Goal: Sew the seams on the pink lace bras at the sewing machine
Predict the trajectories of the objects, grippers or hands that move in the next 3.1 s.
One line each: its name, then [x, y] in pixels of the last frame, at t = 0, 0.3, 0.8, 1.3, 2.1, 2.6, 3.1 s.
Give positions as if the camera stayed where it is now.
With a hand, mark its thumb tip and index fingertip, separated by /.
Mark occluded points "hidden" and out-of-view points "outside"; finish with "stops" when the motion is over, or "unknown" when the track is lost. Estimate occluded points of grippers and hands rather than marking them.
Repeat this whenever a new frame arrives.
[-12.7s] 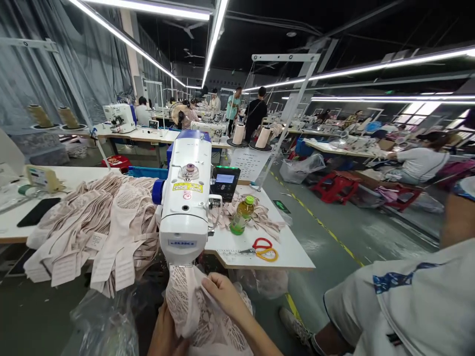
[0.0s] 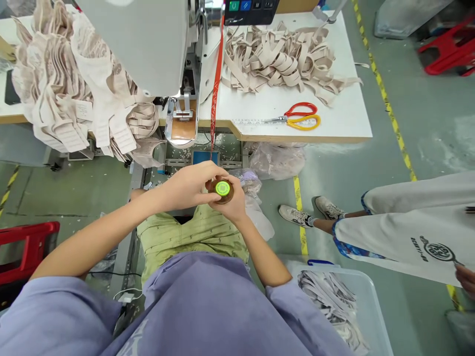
green plastic tea bottle: [220, 191] [220, 192] [221, 196] [218, 193] [217, 197] [239, 173] [284, 78]
lime green bottle cap: [223, 188] [224, 192] [221, 192] [190, 173] [185, 183] [185, 182] [185, 178]
left hand: [218, 194]/[228, 182] [222, 198]/[228, 187] [220, 198]/[232, 186] [188, 173]/[196, 168] [181, 190]/[186, 174] [181, 188]/[185, 173] [180, 184]/[184, 169]
right hand: [208, 199]/[221, 178] [208, 201]/[222, 179] [207, 201]/[220, 179] [204, 200]/[219, 182] [203, 204]/[217, 185] [221, 182]/[238, 163] [263, 81]/[299, 49]

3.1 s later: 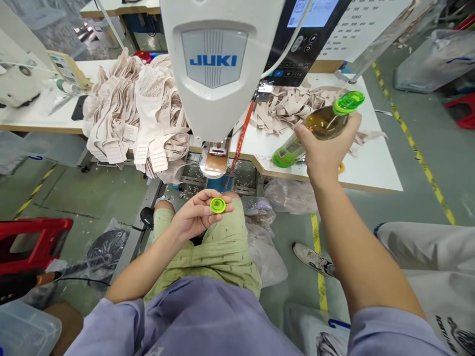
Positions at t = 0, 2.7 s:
green plastic tea bottle: [315, 131] [304, 105]
lime green bottle cap: [217, 206] [230, 219]
left hand: [213, 211]/[217, 197] [145, 253]/[148, 252]
right hand: [294, 129]/[331, 109] [226, 225]/[225, 214]

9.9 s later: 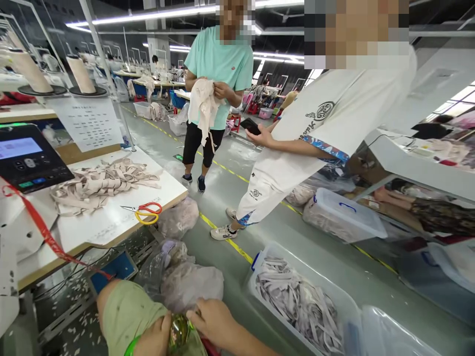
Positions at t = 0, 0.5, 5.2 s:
green plastic tea bottle: [165, 336] outside hidden
lime green bottle cap: [191, 318] [199, 347] hidden
left hand: [164, 353]/[171, 315] [162, 349]/[174, 330] unknown
right hand: [190, 316]/[197, 320] [194, 331]/outside outside

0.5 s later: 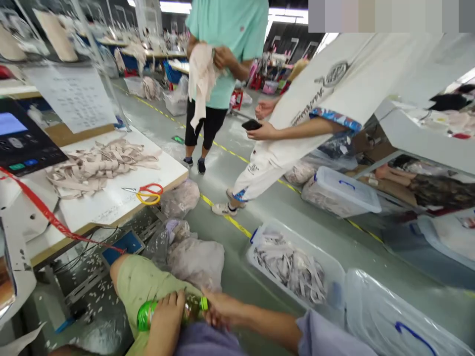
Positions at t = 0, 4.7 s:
left hand: [172, 306]/[181, 292] outside
right hand: [199, 292]/[205, 312] outside

